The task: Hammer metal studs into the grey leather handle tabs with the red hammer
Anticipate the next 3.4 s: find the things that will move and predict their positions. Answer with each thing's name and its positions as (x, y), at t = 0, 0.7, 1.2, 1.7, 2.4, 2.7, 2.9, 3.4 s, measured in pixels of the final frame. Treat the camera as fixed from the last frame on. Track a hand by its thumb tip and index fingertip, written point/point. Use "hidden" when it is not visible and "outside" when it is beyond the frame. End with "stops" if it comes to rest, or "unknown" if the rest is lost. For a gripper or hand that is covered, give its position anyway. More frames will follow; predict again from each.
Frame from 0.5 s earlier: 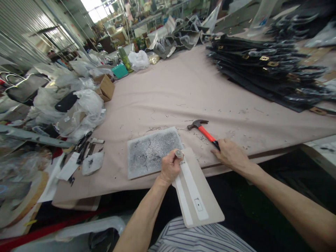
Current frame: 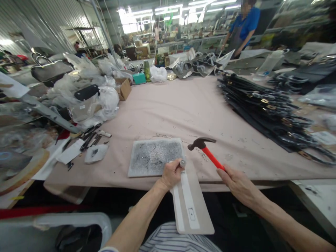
red and black claw hammer: (218, 165) (220, 172) (210, 167) stops
grey leather panel with handle: (191, 198) (190, 197) (191, 200) (186, 200) (178, 157) (174, 160) stops
metal stud punch: (182, 164) (184, 164) (181, 163) (168, 150) (154, 151) (155, 152) (158, 152) (159, 152)
left hand: (181, 168)/(184, 169) (182, 169)/(185, 169) (183, 167)/(184, 162) (172, 151)/(169, 151) (160, 153)/(159, 153) (158, 152)/(157, 152) (161, 152)/(161, 152) (163, 153)/(163, 152)
right hand: (216, 170)/(223, 178) (217, 179)/(226, 185) (209, 170)/(211, 171) (191, 186)/(189, 188) (197, 149)/(189, 147) (187, 162)/(179, 161) (189, 162)/(180, 161) (187, 155)/(182, 154)

